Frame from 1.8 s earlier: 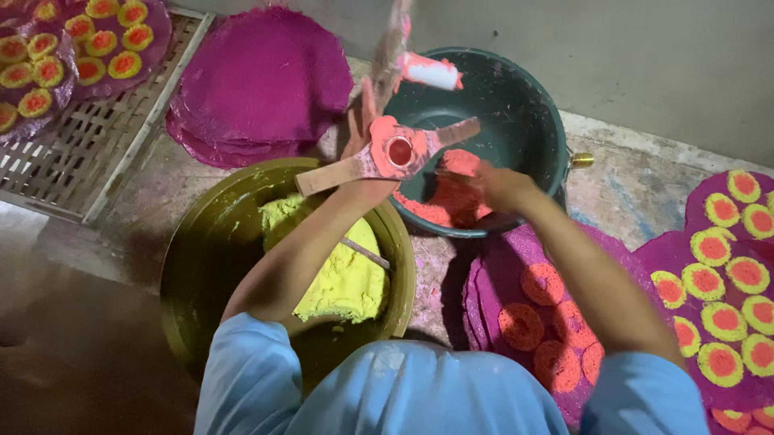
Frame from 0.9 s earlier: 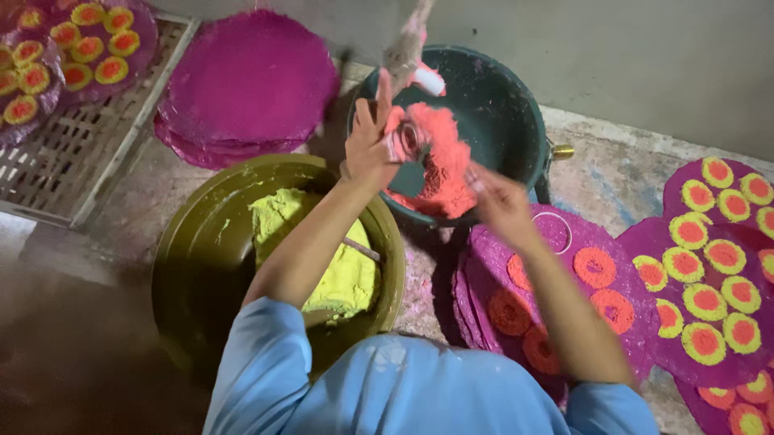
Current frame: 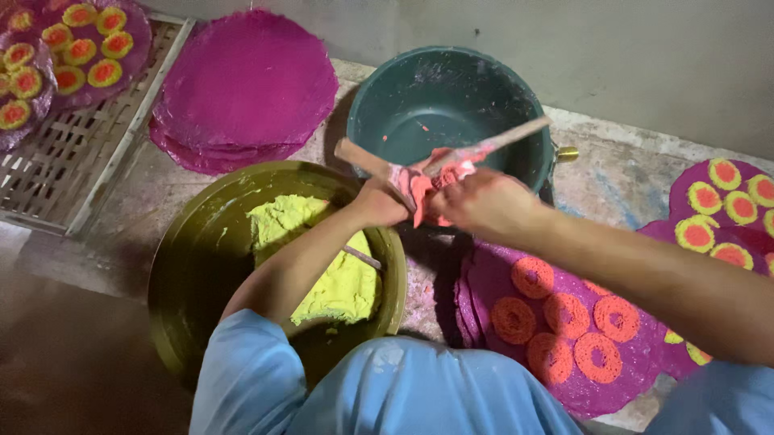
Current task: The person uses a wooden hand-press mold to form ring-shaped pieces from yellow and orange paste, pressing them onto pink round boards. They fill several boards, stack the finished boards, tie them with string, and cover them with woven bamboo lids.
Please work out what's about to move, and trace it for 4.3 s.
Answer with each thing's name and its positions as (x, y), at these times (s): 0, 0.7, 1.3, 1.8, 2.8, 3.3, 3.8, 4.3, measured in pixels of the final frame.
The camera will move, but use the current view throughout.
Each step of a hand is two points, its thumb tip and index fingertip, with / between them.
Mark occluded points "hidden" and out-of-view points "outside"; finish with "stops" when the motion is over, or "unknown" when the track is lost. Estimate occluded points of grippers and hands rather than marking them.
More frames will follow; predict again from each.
brown wooden hand press with brass barrel (orange paste): (421, 172) (419, 140) (407, 142) (423, 176) (563, 367) (638, 394) outside outside
flat light-brown wooden spatula: (474, 170) (454, 173) (440, 198) (452, 197) (477, 195) stops
round pink board with orange paste rings: (564, 317) (564, 317) (564, 317) (564, 317) (564, 317) (564, 317) (572, 313) (585, 317)
left hand: (416, 190)/(418, 154) (424, 155)/(412, 119) (408, 160)/(381, 102) (421, 186)/(424, 151) (532, 323)/(528, 324) (610, 399)/(620, 384) (565, 261)/(550, 231) (545, 363)/(524, 328)
right hand: (457, 208)/(444, 194) (469, 194)/(463, 176) (456, 217)/(449, 198) (456, 214)/(443, 197) (670, 406)/(696, 335) outside/(744, 378) outside outside

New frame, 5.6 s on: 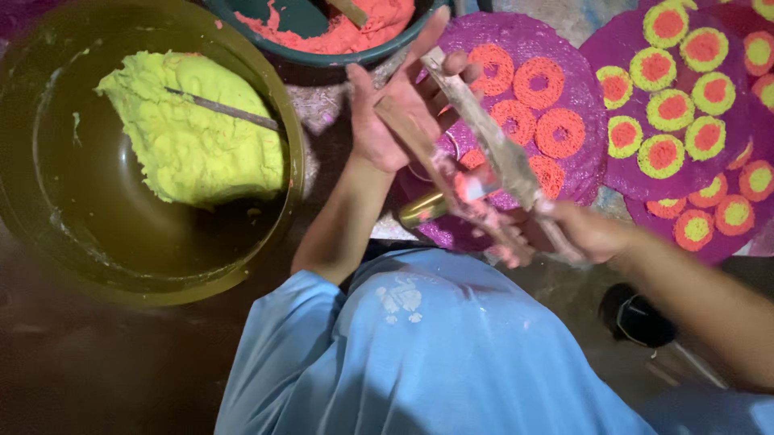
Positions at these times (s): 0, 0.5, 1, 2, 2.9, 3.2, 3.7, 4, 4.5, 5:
brown wooden hand press with brass barrel (orange paste): (486, 179) (439, 129) (452, 112) (637, 134) (672, 180) (612, 156) (551, 132) (571, 131) (519, 143) (422, 160)
thin white plastic ring: (429, 157) (429, 157) (429, 157) (453, 159) (492, 233) (492, 233) (420, 184) (414, 172) stops
round pink board with orange paste rings: (508, 127) (508, 127) (508, 127) (508, 127) (508, 127) (496, 129) (492, 123) stops
left hand: (349, 76)/(434, 28) (328, 62)/(349, 64) (350, 45)/(371, 45) (451, 185)/(426, 112) (424, 202)/(383, 163) (400, 170)/(381, 138) (433, 205)/(400, 137) (422, 199)/(390, 134) (409, 167)/(380, 109) (285, 126)/(327, 135)
right hand: (533, 196)/(490, 221) (489, 142)/(496, 186) (488, 138)/(496, 160) (683, 192)/(613, 159) (707, 247)/(635, 202) (657, 208)/(585, 189) (605, 178)/(545, 188) (621, 181)/(562, 180) (569, 184)/(526, 190) (469, 162)/(486, 184)

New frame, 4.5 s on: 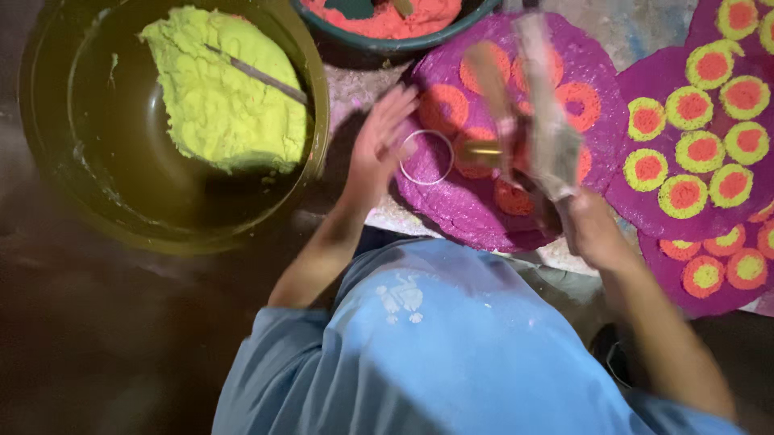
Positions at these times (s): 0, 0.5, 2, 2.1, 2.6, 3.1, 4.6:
brown wooden hand press with brass barrel (orange paste): (532, 145) (438, 134) (669, 73) (685, 39) outside outside outside
grey hand press with brass barrel (yellow paste): hidden hidden hidden hidden outside outside (518, 167)
thin white plastic ring: (426, 157) (426, 157) (429, 155) (413, 152) (382, 164) (359, 174) (359, 174)
left hand: (417, 147)/(399, 87) (301, 84)/(340, 101) (442, 185)/(406, 130) (432, 179)/(388, 134) (379, 146)/(365, 116) (400, 120)/(415, 117) (411, 57)/(448, 81)
right hand: (575, 194)/(532, 197) (478, 154)/(492, 183) (716, 115)/(652, 136) (713, 93)/(664, 106) outside outside (560, 196)/(549, 242)

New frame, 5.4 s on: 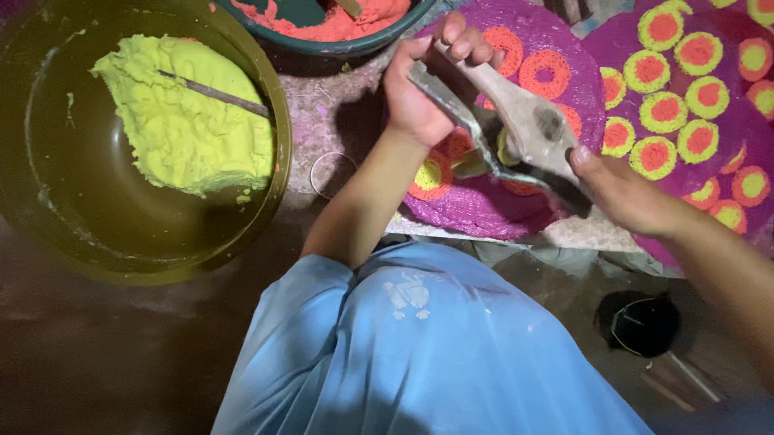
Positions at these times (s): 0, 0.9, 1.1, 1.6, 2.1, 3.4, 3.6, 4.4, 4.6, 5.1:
grey hand press with brass barrel (yellow paste): (522, 133) (546, 144) (578, 150) (574, 139) (555, 76) (609, 103) (605, 90) (528, 138) (460, 250) (247, 213)
left hand: (425, 39)/(447, 43) (472, 36)/(495, 48) (517, 53)/(534, 68) (531, 38)/(547, 63) outside outside/(592, 18) outside/(606, 0) (596, 182)/(615, 144) (518, 291)/(536, 255) (174, 210)/(195, 218)
right hand: (577, 153)/(556, 193) (607, 168)/(580, 215) (632, 180)/(624, 214) (627, 173)/(615, 187) (612, 102)/(603, 115) (672, 133)/(664, 134) (670, 123)/(656, 134) (621, 211)/(636, 168) (557, 274)/(560, 201) (280, 258)/(293, 230)

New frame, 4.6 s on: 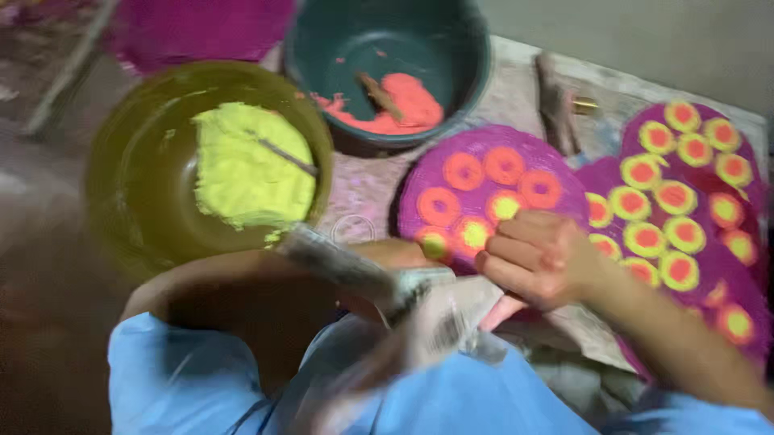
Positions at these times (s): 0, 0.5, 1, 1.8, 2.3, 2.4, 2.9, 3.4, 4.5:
grey hand press with brass barrel (yellow paste): (423, 308) (208, 238) (142, 156) (79, 145) (60, 189) (67, 191) (69, 190) (60, 191) (49, 144)
thin dark spatula: (288, 157) (288, 157) (288, 157) (258, 128) (238, 109) (233, 104) (229, 153) (224, 200) (117, 122)
left hand: (447, 326)/(469, 304) (200, 224)/(212, 236) (197, 204)/(205, 216) (61, 147)/(62, 122) (89, 187)/(40, 168) (90, 184)/(45, 167) (95, 181)/(46, 165) (88, 184)/(41, 169) (76, 157)/(41, 133)
right hand: (483, 322)/(488, 260) (269, 259)/(285, 246) (142, 105)/(103, 62) (117, 147)/(54, 141) (257, 119)/(254, 105) (249, 103)/(251, 96) (184, 194)/(189, 190) (235, 203)/(244, 203) (152, 134)/(145, 114)

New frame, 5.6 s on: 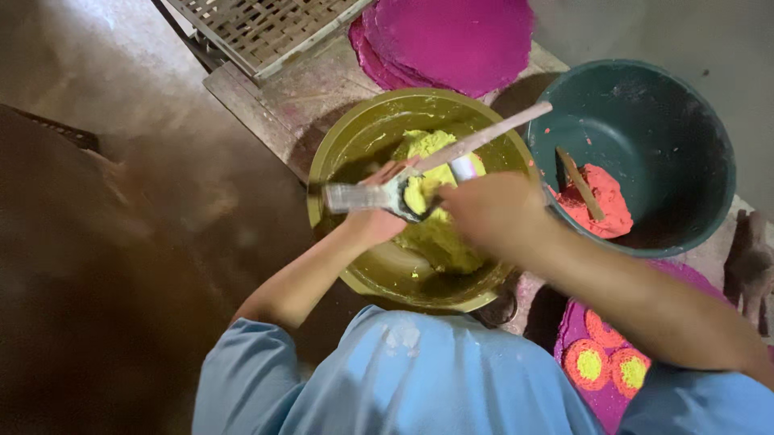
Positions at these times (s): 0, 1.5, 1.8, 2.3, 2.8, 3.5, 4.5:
grey hand press with brass barrel (yellow paste): (421, 184) (376, 163) (381, 150) (347, 120) (549, 298) outside outside
thin dark spatula: hidden (423, 170) (436, 207) (443, 201) (469, 214) stops
round pink board with orange paste rings: (653, 344) (653, 344) (653, 344) (653, 344) (653, 344) (653, 344) (626, 371)
left hand: (425, 200)/(416, 159) (386, 169)/(366, 140) (393, 167)/(373, 134) (362, 147)/(358, 126) (511, 315)/(525, 288) (723, 414)/(716, 375) (563, 302)/(567, 293)
right hand: (458, 212)/(462, 206) (444, 196)/(432, 166) (450, 220)/(442, 196) (461, 224)/(453, 196) (692, 329)/(727, 255) outside outside

